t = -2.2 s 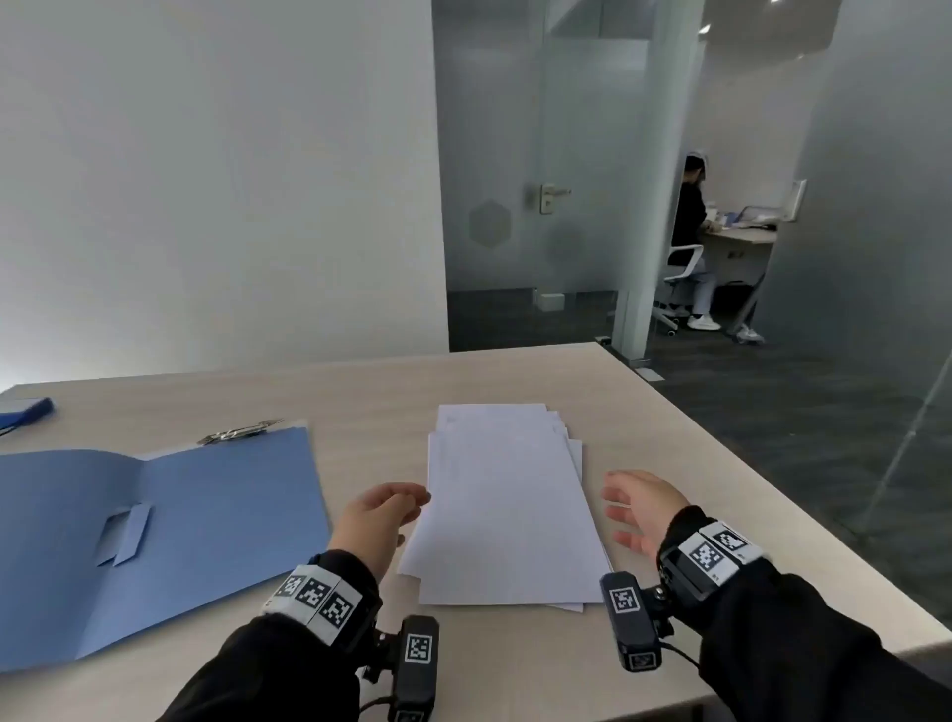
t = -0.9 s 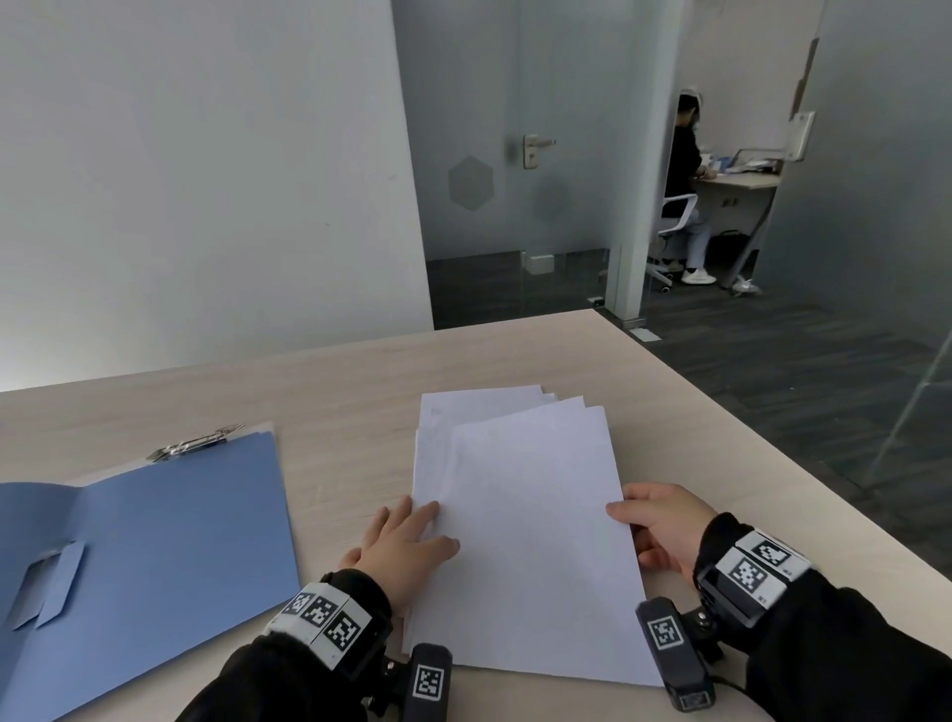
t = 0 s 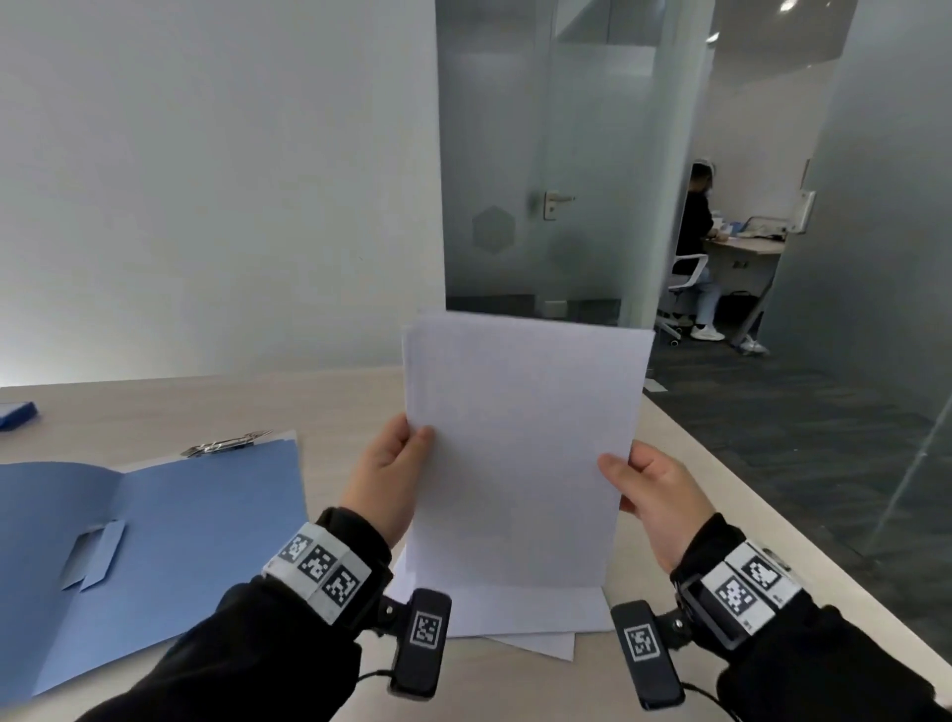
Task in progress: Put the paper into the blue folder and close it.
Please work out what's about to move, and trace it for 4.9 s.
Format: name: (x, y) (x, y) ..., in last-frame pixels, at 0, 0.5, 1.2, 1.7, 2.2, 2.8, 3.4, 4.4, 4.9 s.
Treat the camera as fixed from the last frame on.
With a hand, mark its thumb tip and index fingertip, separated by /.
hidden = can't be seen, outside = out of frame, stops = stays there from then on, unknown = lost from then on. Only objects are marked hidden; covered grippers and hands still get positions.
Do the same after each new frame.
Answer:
white paper sheets: (518, 454) (472, 448) (219, 511) (181, 526) (187, 536) (215, 602) hidden hidden hidden
blue folder: (104, 554) (104, 554) (104, 554) (94, 567) (92, 557) (224, 525) (254, 501) (486, 494) (558, 507)
left hand: (426, 430)/(447, 431) (381, 470)/(402, 470) outside outside outside/(33, 614) (82, 618)/(99, 588) (113, 612)/(113, 564) (378, 481)/(390, 488) (481, 491)/(487, 478)
right hand: (603, 458)/(587, 452) (552, 487)/(534, 485) (292, 512)/(288, 519) (250, 531)/(245, 536) (252, 533)/(246, 534) (261, 537)/(257, 541) (305, 521)/(291, 509) (578, 511)/(557, 489) (655, 536)/(636, 512)

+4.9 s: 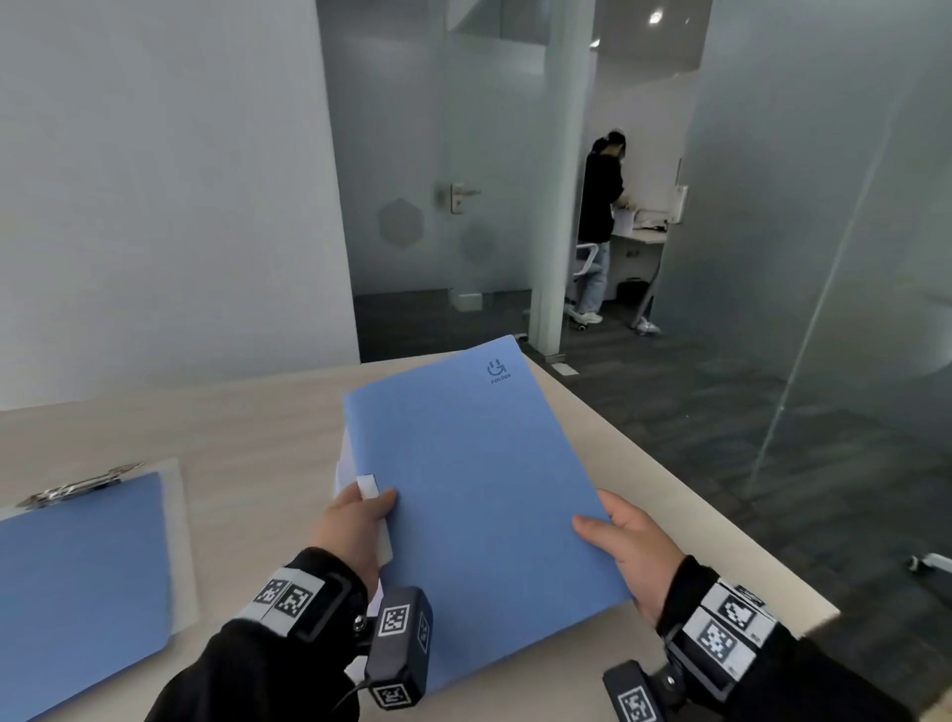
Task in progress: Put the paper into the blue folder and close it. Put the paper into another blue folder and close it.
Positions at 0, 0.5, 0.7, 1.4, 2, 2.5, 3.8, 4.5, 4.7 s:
blue folder: (479, 503) (495, 447) (488, 409) (363, 423) stops
white paper sheets: (248, 544) (248, 544) (248, 544) (248, 544) (408, 545) (407, 558) (421, 460) (428, 485) (307, 477)
left hand: (396, 499)/(402, 483) (373, 491)/(379, 486) (347, 516)/(361, 500) (304, 540)/(320, 523) (335, 554)/(354, 545) (330, 567)/(351, 561) (344, 474)/(363, 472) (351, 524)/(374, 511) (264, 533)/(286, 517)
right hand: (571, 519)/(553, 498) (595, 490)/(580, 472) (575, 451)/(563, 437) (533, 460)/(528, 469) (513, 540)/(512, 549) (499, 558)/(497, 562) (525, 502)/(507, 486) (506, 517)/(493, 499) (447, 518)/(436, 514)

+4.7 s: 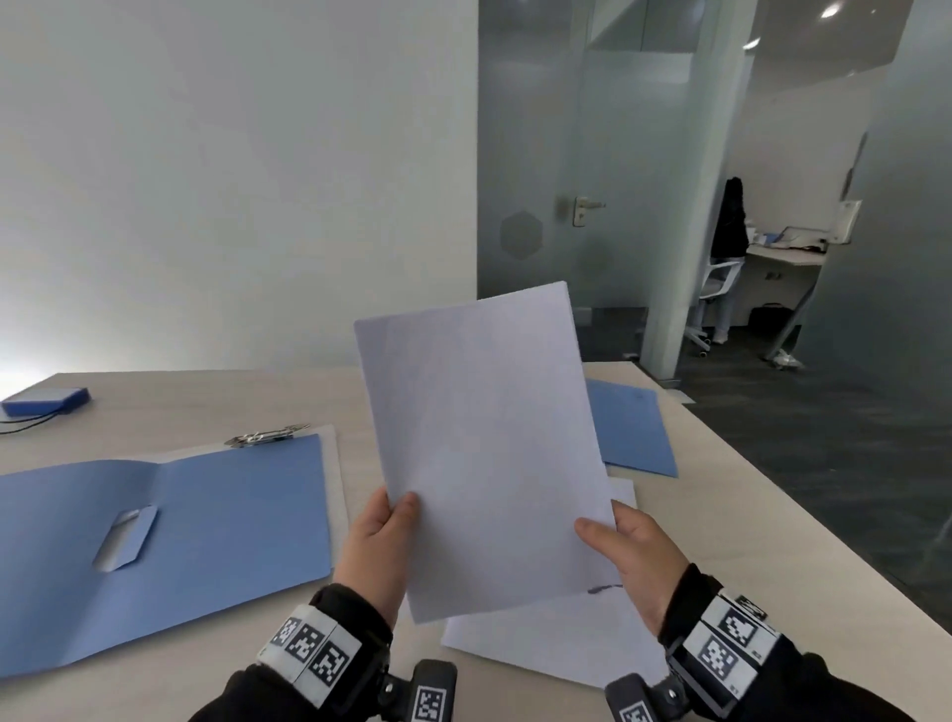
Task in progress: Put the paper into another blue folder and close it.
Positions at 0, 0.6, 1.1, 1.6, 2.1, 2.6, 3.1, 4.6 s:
white paper sheets: (488, 453) (262, 504) (210, 522) (214, 522) (226, 519) (275, 606) hidden hidden
blue folder: (141, 543) (141, 543) (115, 556) (118, 543) (176, 511) (249, 517) (389, 509) (663, 487)
left hand: (412, 500)/(431, 490) (4, 671)/(8, 652) outside outside/(24, 595) (116, 579)/(132, 582) (98, 636)/(102, 573) (276, 566)/(277, 515) (567, 448)/(553, 460)
right hand: (575, 519)/(562, 514) (342, 520)/(323, 523) (279, 535)/(266, 536) (282, 529)/(272, 525) (285, 531)/(275, 530) (314, 505)/(312, 518) (441, 509)/(432, 495) (783, 531)/(763, 487)

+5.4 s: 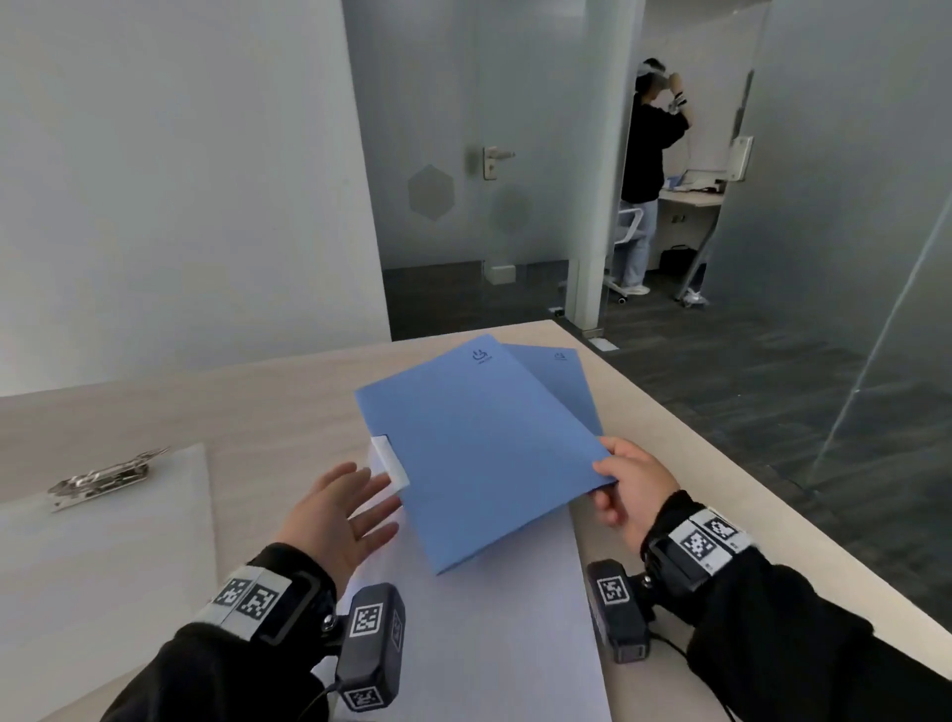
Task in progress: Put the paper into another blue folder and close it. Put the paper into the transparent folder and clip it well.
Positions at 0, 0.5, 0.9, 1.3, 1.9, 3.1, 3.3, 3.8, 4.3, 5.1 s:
blue folder: (479, 447) (516, 388) (525, 396) stops
white paper sheets: (491, 610) (491, 610) (491, 610) (491, 610) (457, 629) (478, 659) (481, 656) (494, 623) (436, 489) (506, 559)
left hand: (367, 474)/(366, 461) (257, 544)/(258, 520) (260, 593)/(271, 568) (353, 604)/(348, 560) (389, 596)/(377, 550) (388, 589)/(388, 569) (382, 590)/(383, 577) (370, 585)/(361, 556) (333, 467)/(350, 457) (361, 571)/(372, 559)
right hand: (601, 472)/(579, 452) (584, 407)/(590, 406) (572, 452)/(571, 468) (574, 502)/(564, 509) (567, 571)/(570, 571) (567, 553)/(590, 571) (566, 558)/(570, 560) (589, 540)/(572, 541) (547, 445)/(538, 445) (568, 515)/(563, 512)

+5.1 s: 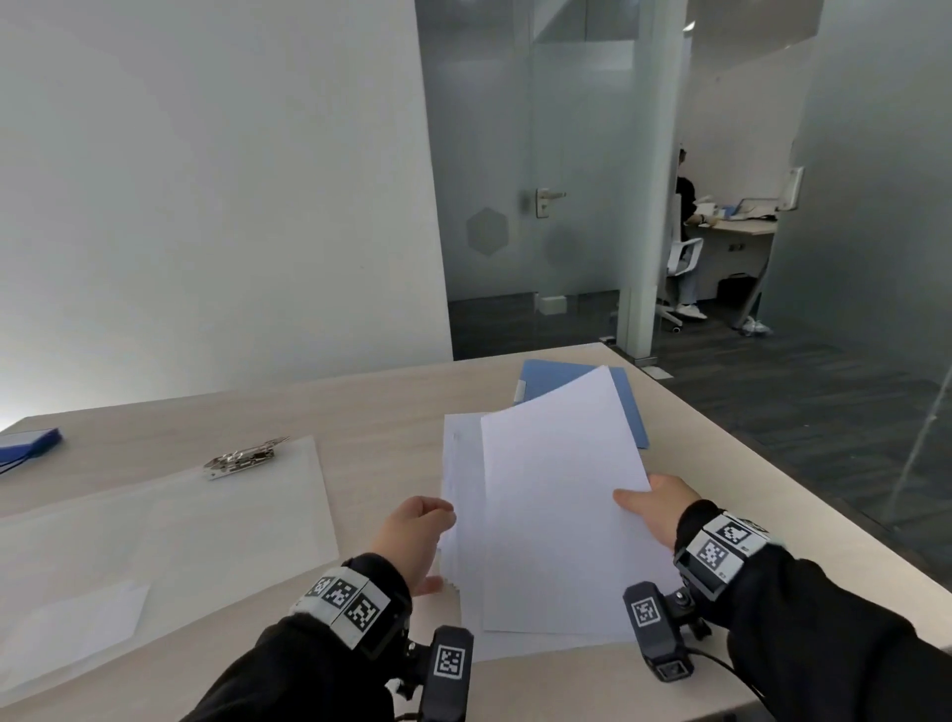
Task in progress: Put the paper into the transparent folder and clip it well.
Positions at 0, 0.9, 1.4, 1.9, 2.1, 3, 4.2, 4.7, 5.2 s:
white paper sheets: (562, 514) (543, 533) (509, 456) (454, 440) (378, 463) (233, 486) (73, 680) (94, 676) (92, 681)
transparent folder with metal clips: (141, 554) (141, 554) (141, 554) (141, 554) (141, 554) (113, 659) (210, 590) (195, 596) (217, 589)
left hand: (450, 517)/(457, 510) (474, 528)/(488, 507) (432, 475)/(443, 449) (386, 490)/(395, 474) (304, 491)/(322, 486) (158, 720)/(201, 662) outside outside outside
right hand: (614, 493)/(611, 493) (595, 510)/(590, 507) (567, 468)/(561, 452) (519, 491)/(508, 473) (457, 504)/(446, 504) (289, 535)/(284, 543) (135, 644)/(134, 659) (181, 633)/(171, 613) (185, 631)/(169, 612)

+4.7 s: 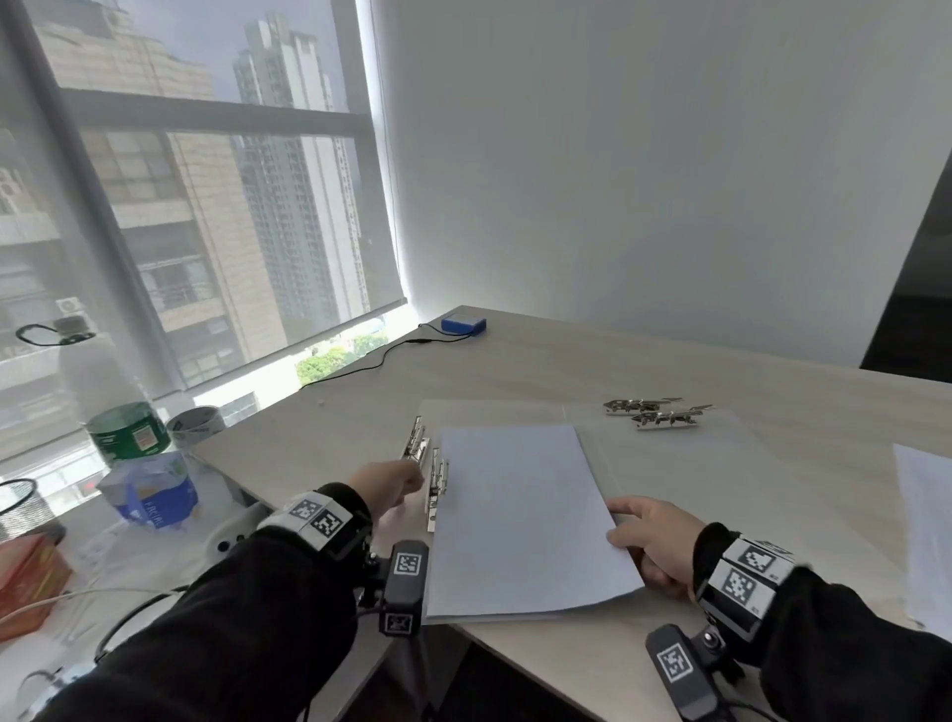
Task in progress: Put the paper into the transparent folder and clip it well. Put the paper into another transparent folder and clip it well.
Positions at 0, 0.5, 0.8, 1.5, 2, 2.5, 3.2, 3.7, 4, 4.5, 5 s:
white paper sheets: (524, 518) (519, 520) (527, 520) (527, 518) (525, 516) (534, 492) stops
white paper sheets: (928, 536) (928, 536) (928, 536) (928, 536) (928, 536) (928, 536) (928, 536) (928, 536) outside outside outside
left hand: (425, 483)/(420, 482) (420, 448)/(433, 440) (426, 475)/(433, 474) (431, 504)/(428, 498) (437, 517)/(427, 505) (537, 478)/(548, 480) outside outside outside outside outside
right hand: (614, 534)/(598, 510) (615, 533)/(597, 507) (617, 534)/(597, 507) (614, 533)/(595, 510) (613, 530)/(597, 509) (696, 526)/(678, 519) outside outside outside outside outside

